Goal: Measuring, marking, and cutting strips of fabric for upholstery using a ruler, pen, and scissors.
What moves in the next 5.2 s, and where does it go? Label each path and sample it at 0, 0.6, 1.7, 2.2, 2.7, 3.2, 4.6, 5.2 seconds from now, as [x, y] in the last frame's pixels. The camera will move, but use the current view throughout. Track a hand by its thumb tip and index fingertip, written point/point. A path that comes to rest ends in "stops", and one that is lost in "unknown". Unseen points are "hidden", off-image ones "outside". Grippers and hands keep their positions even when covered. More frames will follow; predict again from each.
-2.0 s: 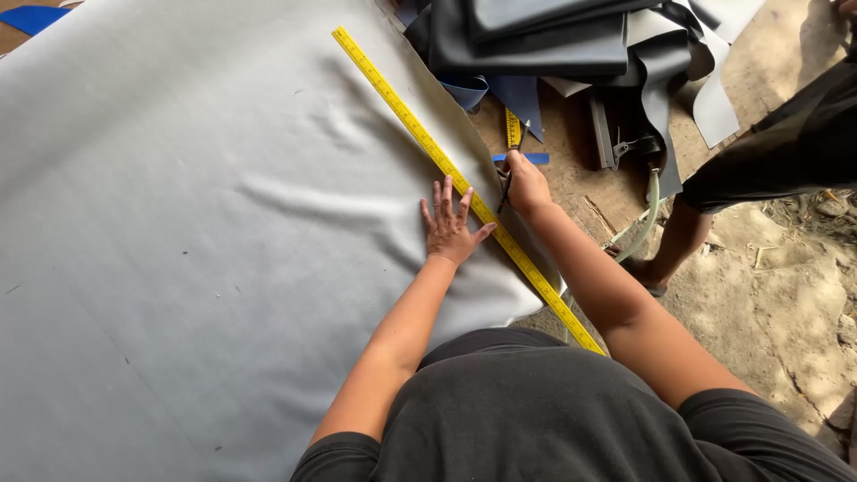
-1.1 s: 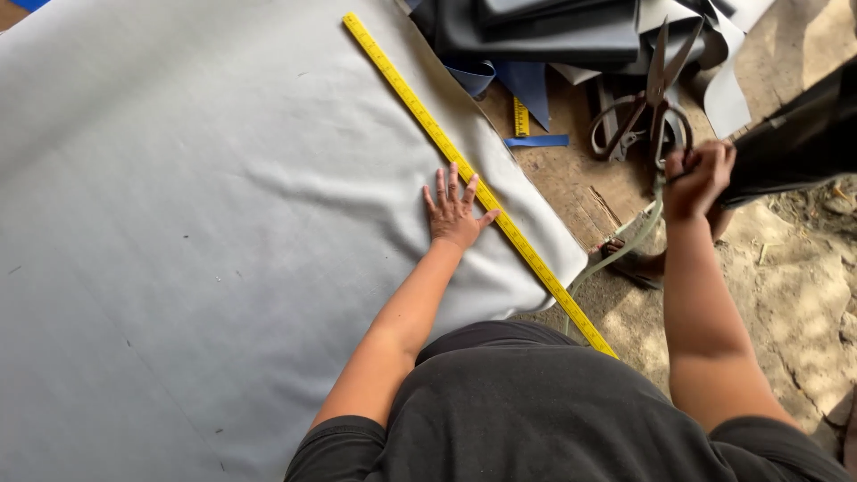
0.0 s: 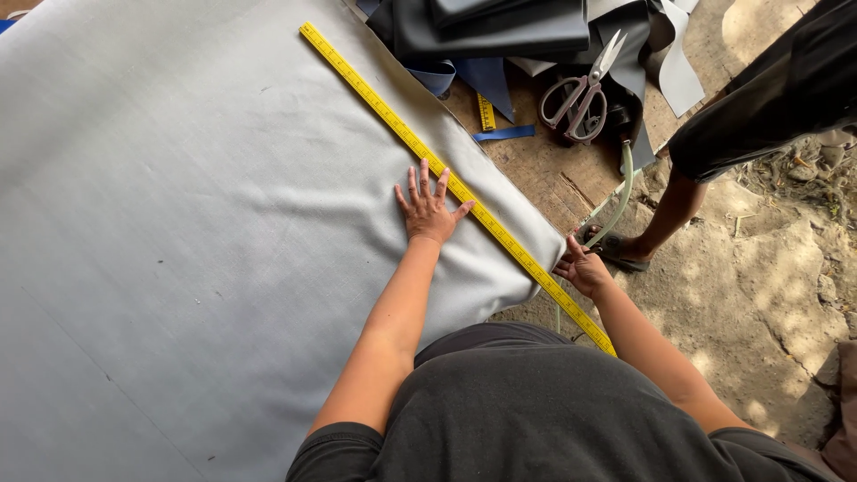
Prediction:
long yellow ruler: [462, 194] [464, 195] [470, 193] [443, 157] [436, 146] [456, 174] [468, 184] [522, 260]
black pen: [578, 254] [583, 279] [586, 273] [534, 105] [369, 31] hidden hidden hidden
large gray fabric sheet: [214, 248] [214, 248] [214, 248] [214, 248] [214, 248] [214, 248] [166, 326] [213, 367]
left hand: [475, 204]/[445, 170] [474, 200]/[445, 167] [473, 191]/[447, 157] [475, 189]/[448, 152] [478, 192]/[452, 156] [476, 191]/[449, 160] outside outside
right hand: [567, 231]/[563, 241] [543, 290]/[562, 271] [546, 286]/[563, 274] [510, 91]/[519, 90] [359, 26]/[354, 38] [564, 260]/[558, 262] [505, 233]/[533, 226] [563, 311]/[587, 310]

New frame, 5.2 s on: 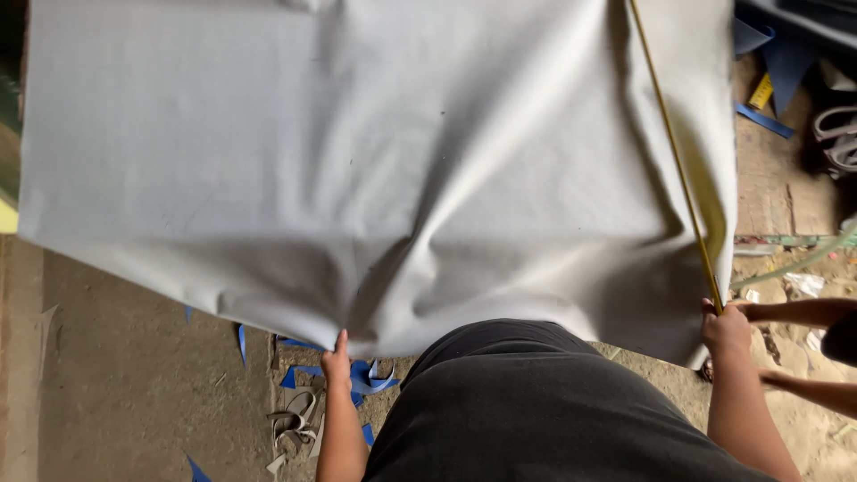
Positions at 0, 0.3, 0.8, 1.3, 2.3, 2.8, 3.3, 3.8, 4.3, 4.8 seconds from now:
long yellow ruler: [696, 234] [700, 233] [514, 156] [492, 141] [481, 89] [476, 91] [480, 81] [466, 80] [454, 75] [454, 75]
black pen: hidden [717, 269] [615, 147] [715, 137] [716, 64] outside [361, 45] [692, 41] [623, 154] [563, 177]
large gray fabric sheet: [382, 147] [375, 141] [391, 105] stops
left hand: [343, 326]/[349, 347] [341, 322]/[347, 334] [384, 237]/[367, 223] [418, 133]/[362, 129] [393, 82]/[342, 76] [397, 78]/[344, 78] [400, 74]/[347, 66] [399, 78]/[348, 76] [420, 164]/[388, 151] [417, 191]/[383, 173]
right hand: [704, 296]/[720, 316] [703, 263]/[719, 287] [581, 166]/[596, 143] [673, 137]/[688, 118] [673, 69]/[681, 54] outside [350, 46]/[358, 54] [672, 41]/[665, 41] [588, 156]/[588, 153] [533, 167]/[522, 175]

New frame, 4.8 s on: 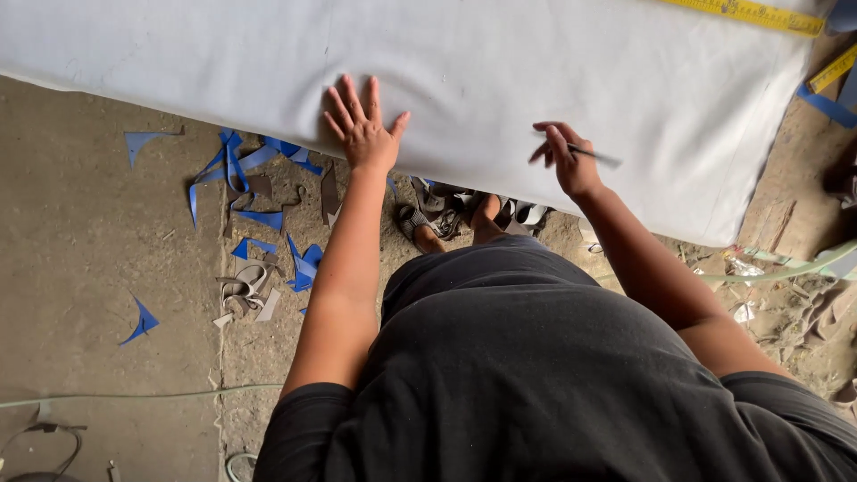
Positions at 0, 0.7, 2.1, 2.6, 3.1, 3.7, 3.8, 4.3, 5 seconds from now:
black pen: [578, 149] [557, 162] [589, 149] [596, 144] [608, 137] [641, 128] [643, 128] [676, 118] [688, 12]
left hand: [406, 110]/[369, 75] [402, 172]/[373, 98] [404, 172]/[373, 96] [404, 176]/[372, 100] [404, 175]/[373, 98] [403, 172]/[374, 94] [404, 172]/[374, 94] [405, 175]/[374, 96] [400, 186]/[370, 123]
right hand: [549, 127]/[533, 129] [519, 166]/[520, 157] [556, 149]/[553, 149] [568, 146]/[568, 148] [582, 145]/[581, 149] [618, 136]/[614, 141] [618, 134]/[616, 139] [663, 101]/[657, 99] [660, 28]/outside

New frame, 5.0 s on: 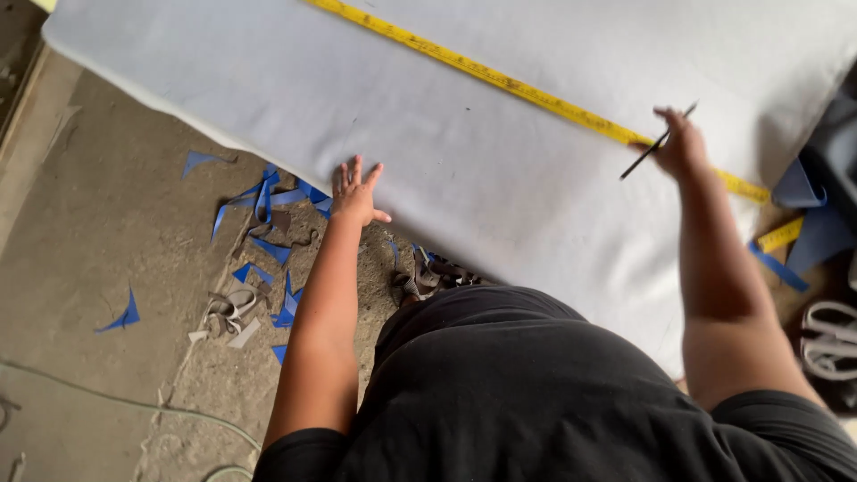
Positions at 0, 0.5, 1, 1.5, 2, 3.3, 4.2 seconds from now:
long yellow ruler: [506, 83] [451, 127] [779, 134] [844, 159] [797, 172] stops
black pen: [659, 141] [542, 206] [747, 204] [736, 257] stops
large scissors: [833, 339] [833, 339] [833, 339] [833, 339] outside [728, 173] [481, 184]
large gray fabric sheet: [442, 94] [442, 94] [442, 94] [442, 94] [442, 94] [442, 94] [391, 20]
left hand: [390, 219]/[380, 162] [386, 223]/[377, 163] [386, 210]/[376, 153] [386, 209]/[376, 152] [384, 207]/[375, 150] [318, 195]/[321, 196] [339, 177]/[349, 183]
right hand: [632, 146]/[657, 107] [531, 207]/[543, 184] [740, 189]/[768, 180] [762, 259]/[748, 218] [822, 311]/outside [688, 150]/[705, 143] [450, 179]/[474, 153]

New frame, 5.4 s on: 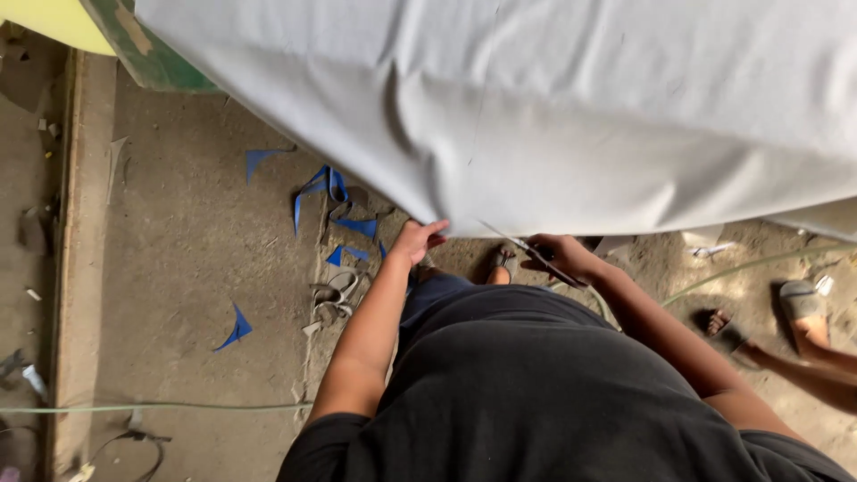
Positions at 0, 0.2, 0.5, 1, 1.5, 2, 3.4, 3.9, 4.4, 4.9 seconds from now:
large scissors: [530, 250] [505, 293] [479, 294] [458, 272] [463, 267] [466, 223] [477, 75] [483, 26] outside outside
large gray fabric sheet: [495, 87] [483, 106] [481, 118] [472, 129] [473, 125] [481, 104] [467, 17] outside outside outside
left hand: [452, 219]/[442, 215] [453, 224]/[445, 220] [458, 225]/[450, 225] [463, 232]/[456, 224] [468, 237]/[462, 228] [464, 241]/[461, 231] [408, 234]/[407, 216] [388, 224]/[385, 205] [376, 216]/[371, 197] [373, 221]/[368, 202]
right hand: [525, 263]/[526, 246] [495, 302]/[506, 291] [461, 298]/[472, 293] [443, 263]/[452, 263] [459, 258]/[455, 266] [458, 214]/[467, 222] [470, 63]/[475, 98] [468, 9]/[478, 49] outside outside

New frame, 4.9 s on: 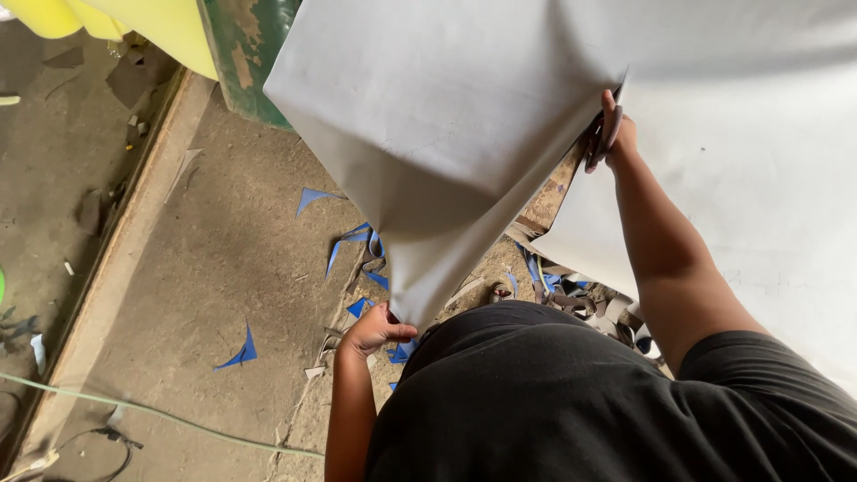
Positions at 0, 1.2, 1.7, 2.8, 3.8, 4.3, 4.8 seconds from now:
large scissors: [613, 110] [607, 107] [643, 90] [618, 56] [508, 17] [481, 19] outside
large gray fabric sheet: [589, 94] [602, 58] [611, 51] [600, 27] outside outside outside
left hand: [419, 333]/[417, 310] [422, 171]/[410, 167] [559, 163]/[559, 153] [579, 163]/[585, 148] [577, 172]/[577, 159] [472, 137]/[480, 111] [473, 137]/[483, 110]
right hand: [606, 87]/[600, 116] [607, 82]/[595, 118] [633, 90]/[638, 113] [607, 64]/[616, 75] [496, 23]/[512, 38] [476, 28]/[488, 39] [430, 1]/[446, 11]

